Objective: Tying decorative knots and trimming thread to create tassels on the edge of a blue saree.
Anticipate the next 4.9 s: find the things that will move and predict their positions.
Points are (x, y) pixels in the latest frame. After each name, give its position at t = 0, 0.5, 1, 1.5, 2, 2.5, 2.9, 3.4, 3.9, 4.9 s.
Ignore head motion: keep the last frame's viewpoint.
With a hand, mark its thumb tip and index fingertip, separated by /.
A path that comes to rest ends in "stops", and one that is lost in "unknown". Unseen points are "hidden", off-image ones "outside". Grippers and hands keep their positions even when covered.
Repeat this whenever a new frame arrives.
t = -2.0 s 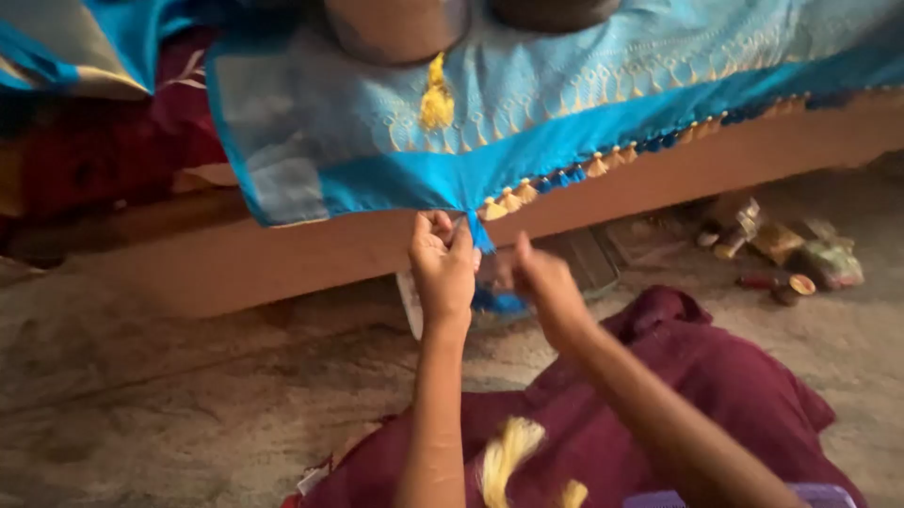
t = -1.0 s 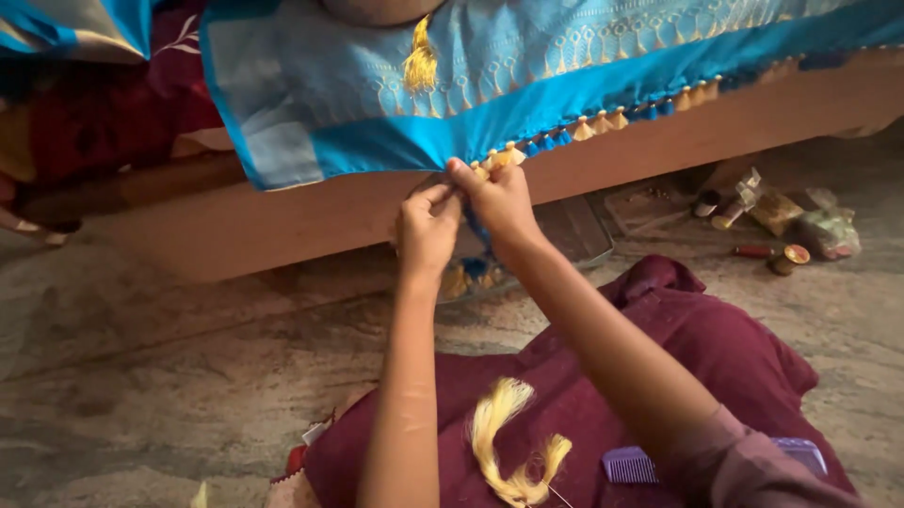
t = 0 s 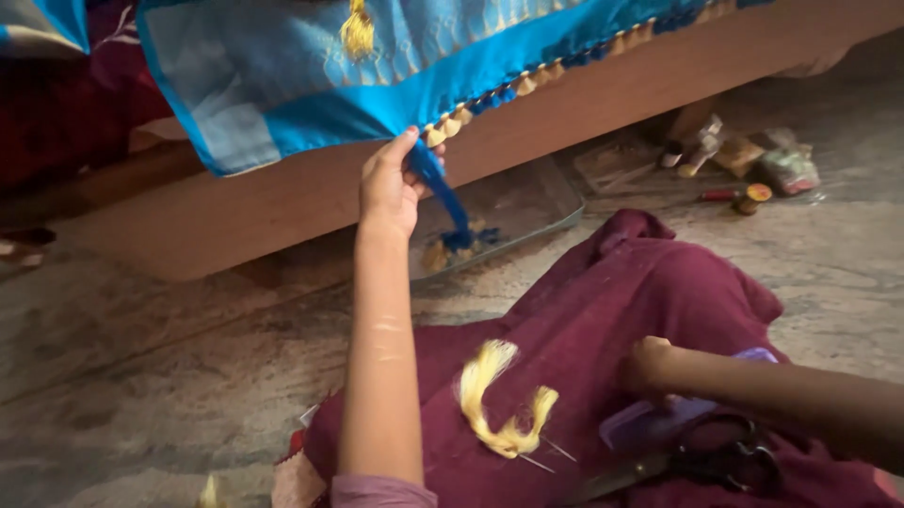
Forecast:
purple comb: (685, 402) (656, 356) (571, 71) (515, 89) (551, 138) (534, 190) (682, 369) stops
blue thread bundle: (445, 195) (445, 218) (449, 223) (444, 226) (442, 217) (446, 236) (437, 226) (457, 242) (439, 222) (456, 231)
left hand: (410, 133)/(421, 134) (417, 141)/(427, 145) (419, 151)/(426, 156) (417, 156)/(424, 157) (422, 154)/(429, 179) (416, 162)/(438, 172) (426, 181)/(438, 183) (421, 196)/(431, 197) (433, 182)/(423, 182) (426, 170)/(434, 172)
right hand: (640, 413)/(638, 393) (615, 307)/(634, 323) (511, 162)/(477, 145) (508, 162)/(477, 150) (505, 163)/(487, 168) (518, 212)/(503, 213) (577, 304)/(563, 302) (414, 169)/(414, 187) (427, 164)/(426, 182) (432, 175)/(429, 192)

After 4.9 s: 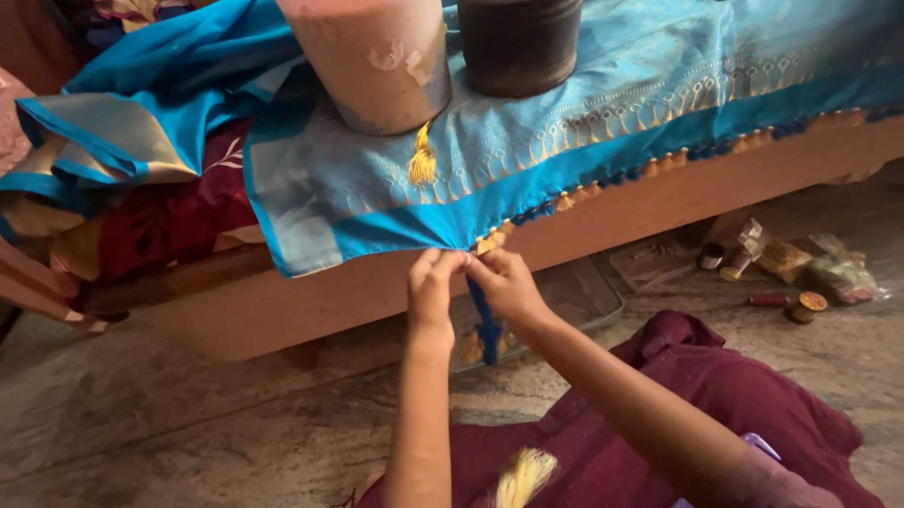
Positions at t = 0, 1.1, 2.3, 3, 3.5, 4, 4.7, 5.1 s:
purple comb: (723, 477) (654, 409) (551, 257) (654, 428) (611, 447) stops
blue thread bundle: (483, 310) (475, 294) (468, 302) (465, 313) (467, 305) (473, 309) (467, 303) (466, 304)
left hand: (458, 254)/(466, 254) (456, 234)/(468, 239) (448, 244)/(458, 263) (453, 249)/(469, 255) (465, 263)/(476, 269) (455, 250)/(462, 259) (441, 247)/(453, 249) (453, 251)/(463, 260)
right hand: (464, 259)/(460, 273) (653, 421)/(621, 405) (517, 252)/(508, 249) (632, 425)/(615, 414) (472, 248)/(464, 254) (462, 272)/(451, 280) (458, 261)/(445, 267) (456, 264)/(446, 276)

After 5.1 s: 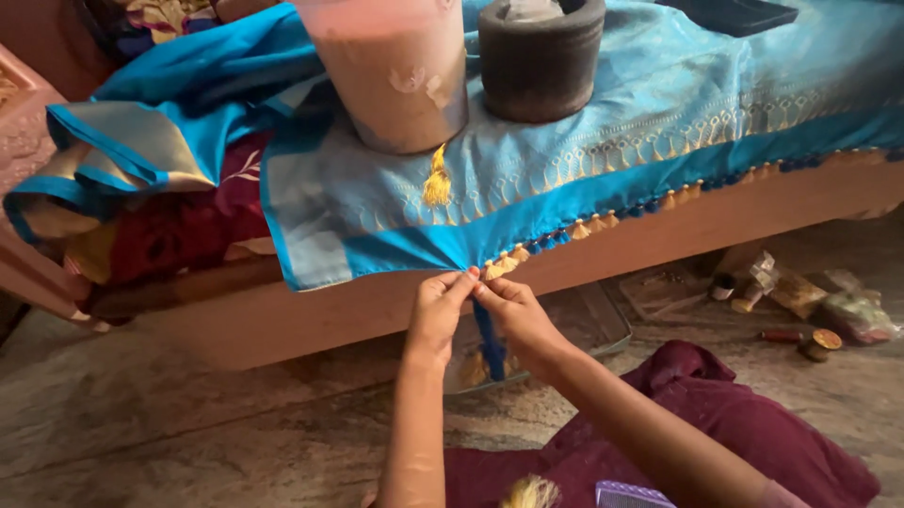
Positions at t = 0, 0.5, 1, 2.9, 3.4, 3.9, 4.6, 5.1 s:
left hand: (474, 272)/(484, 282) (476, 276)/(476, 278) (473, 273)/(474, 274) (463, 276)/(461, 274) (460, 279)/(462, 278) (466, 275)/(464, 275) (468, 280)/(463, 276) (473, 283)/(472, 283)
right hand: (477, 286)/(466, 297) (488, 206)/(482, 198) (462, 186)/(457, 188) unknown

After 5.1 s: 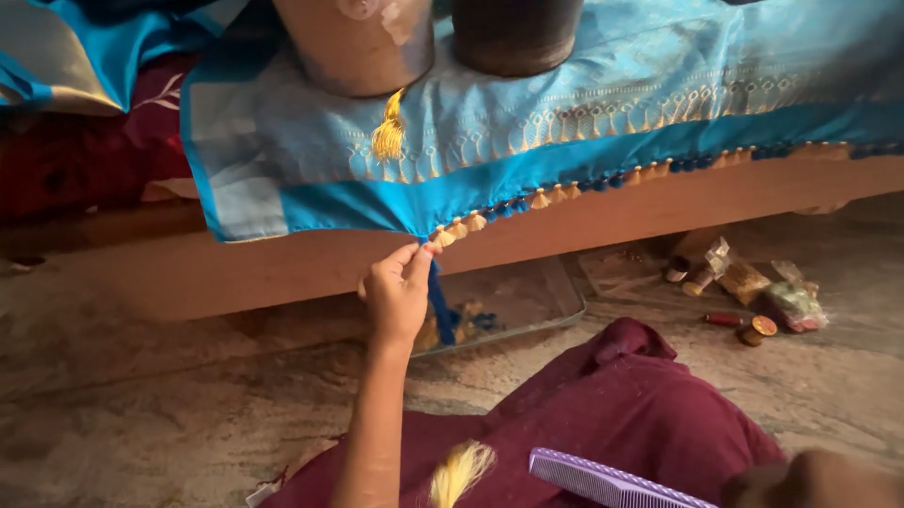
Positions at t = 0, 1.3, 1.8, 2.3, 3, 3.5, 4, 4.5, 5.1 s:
blue thread bundle: (439, 301) (436, 303) (432, 251) (422, 249) (416, 248) (419, 253) (421, 256) (423, 269) (457, 309)
thin gold thread strand: hidden (435, 236) (431, 241) (427, 246) (407, 232) (426, 239) (434, 239) (420, 241) (430, 243)

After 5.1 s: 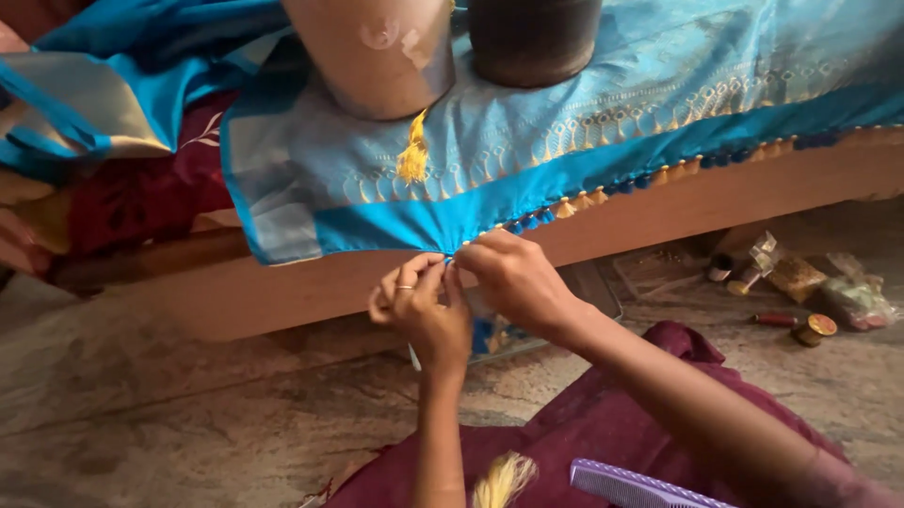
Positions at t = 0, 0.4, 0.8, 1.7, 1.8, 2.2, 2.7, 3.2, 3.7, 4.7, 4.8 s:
blue thread bundle: (477, 325) (466, 321) (478, 316) (473, 306) stops
left hand: (453, 265)/(449, 264) (455, 261)/(453, 266) (458, 264)/(451, 264) (441, 254)/(443, 256) (447, 255)/(451, 254) (444, 256)/(439, 254) (438, 253)/(444, 259) (439, 251)/(447, 256) (428, 245)/(423, 256) (446, 247)/(448, 251) (454, 249)/(452, 247)
right hand: (468, 272)/(459, 260) (472, 266)/(472, 259) (465, 252)/(460, 256) (457, 268)/(459, 266) (461, 263)/(461, 260) (456, 257)/(451, 249) (468, 257)/(468, 258) (458, 262)/(457, 248) (468, 252)/(468, 252) stops

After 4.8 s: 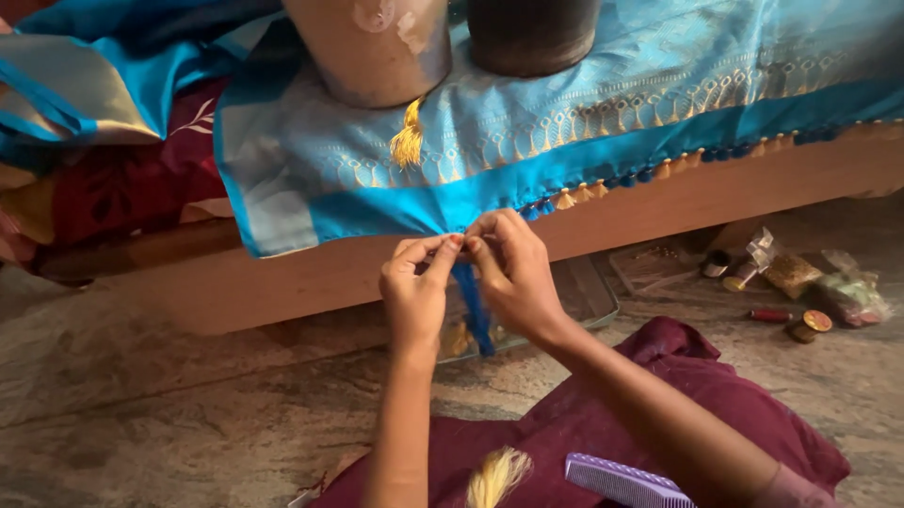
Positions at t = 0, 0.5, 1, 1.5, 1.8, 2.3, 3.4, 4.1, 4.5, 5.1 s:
black-handled scissors: hidden hidden hidden hidden hidden hidden hidden outside (609, 344) (561, 298)
thin gold thread strand: (462, 241) (437, 235) (454, 237) (455, 238) (465, 233) (469, 230) (447, 222) (430, 226) (430, 232) (429, 238)
left hand: (455, 239)/(453, 237) (438, 237)/(435, 237) (444, 237)/(444, 241) (448, 237)/(446, 240) (441, 230)/(437, 242) (457, 218)/(463, 254) (459, 222)/(435, 238) (424, 232)/(425, 231) (420, 236)/(421, 233) (422, 244)/(423, 243)
right hand: (472, 240)/(473, 238) (455, 233)/(448, 223) (466, 239)/(464, 228) (468, 240)/(467, 238) (485, 224)/(488, 224) (484, 221)/(487, 225) outside outside (643, 389)/(650, 391) (593, 330)/(624, 343)

